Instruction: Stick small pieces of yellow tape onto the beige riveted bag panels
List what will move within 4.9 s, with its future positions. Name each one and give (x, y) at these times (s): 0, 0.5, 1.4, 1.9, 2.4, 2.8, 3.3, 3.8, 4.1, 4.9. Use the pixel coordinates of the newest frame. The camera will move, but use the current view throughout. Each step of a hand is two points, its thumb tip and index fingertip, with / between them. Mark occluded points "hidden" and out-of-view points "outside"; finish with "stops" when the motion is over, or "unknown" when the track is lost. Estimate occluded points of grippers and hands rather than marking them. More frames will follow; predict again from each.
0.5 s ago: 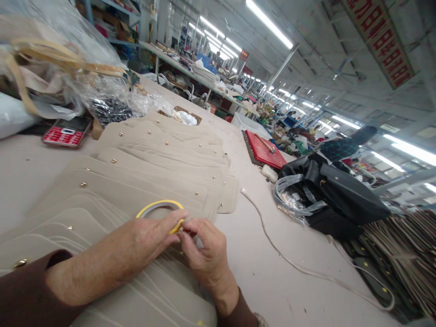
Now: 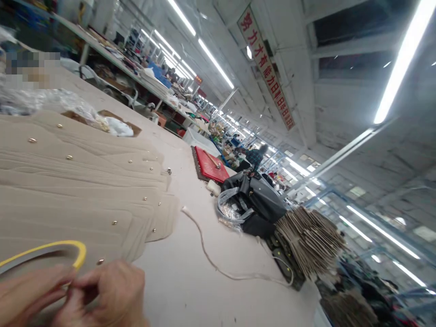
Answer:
thin yellow tape roll: (32, 275) (36, 270) (23, 271) (20, 271) (17, 271) (28, 271) (24, 257) (16, 273) outside outside
thin metal tool: hidden hidden hidden hidden (85, 316) (88, 313) (91, 310) (97, 293) hidden hidden

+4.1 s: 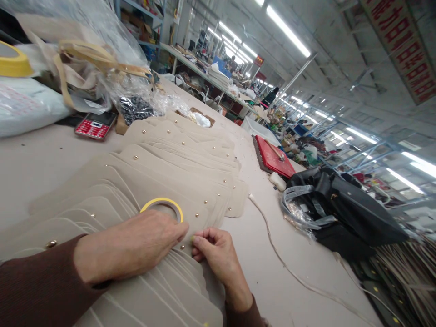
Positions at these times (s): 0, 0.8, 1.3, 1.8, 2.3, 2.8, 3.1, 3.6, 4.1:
thin yellow tape roll: (161, 217) (159, 219) (160, 220) (161, 219) (175, 209) (176, 212) (171, 213) (165, 206) (166, 207)
left hand: (171, 236)/(169, 245) (172, 239)/(165, 251) (170, 239)/(165, 250) (171, 239)/(166, 249) (181, 226)/(195, 228) (179, 228)/(188, 233) (181, 226)/(181, 240) (166, 226)/(174, 236) (169, 227)/(175, 237)
right hand: (188, 236)/(191, 242) (184, 249)/(181, 252) (186, 252)/(187, 242) (183, 248)/(177, 251) (190, 239)/(183, 240) (198, 233)/(187, 239) (197, 233)/(189, 233) (199, 222)/(197, 226) (200, 223)/(202, 215)

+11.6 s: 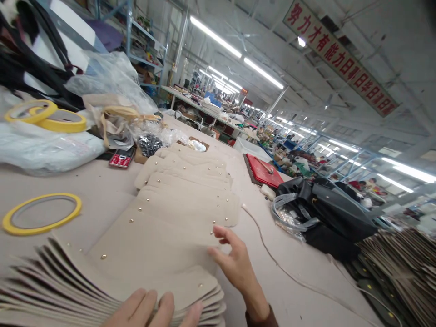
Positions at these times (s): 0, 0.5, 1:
fanned batch of beige riveted panels: (167, 232) (167, 236) (182, 200)
right hand: (205, 251)/(207, 231) (156, 293)/(153, 270) (189, 219)/(187, 216)

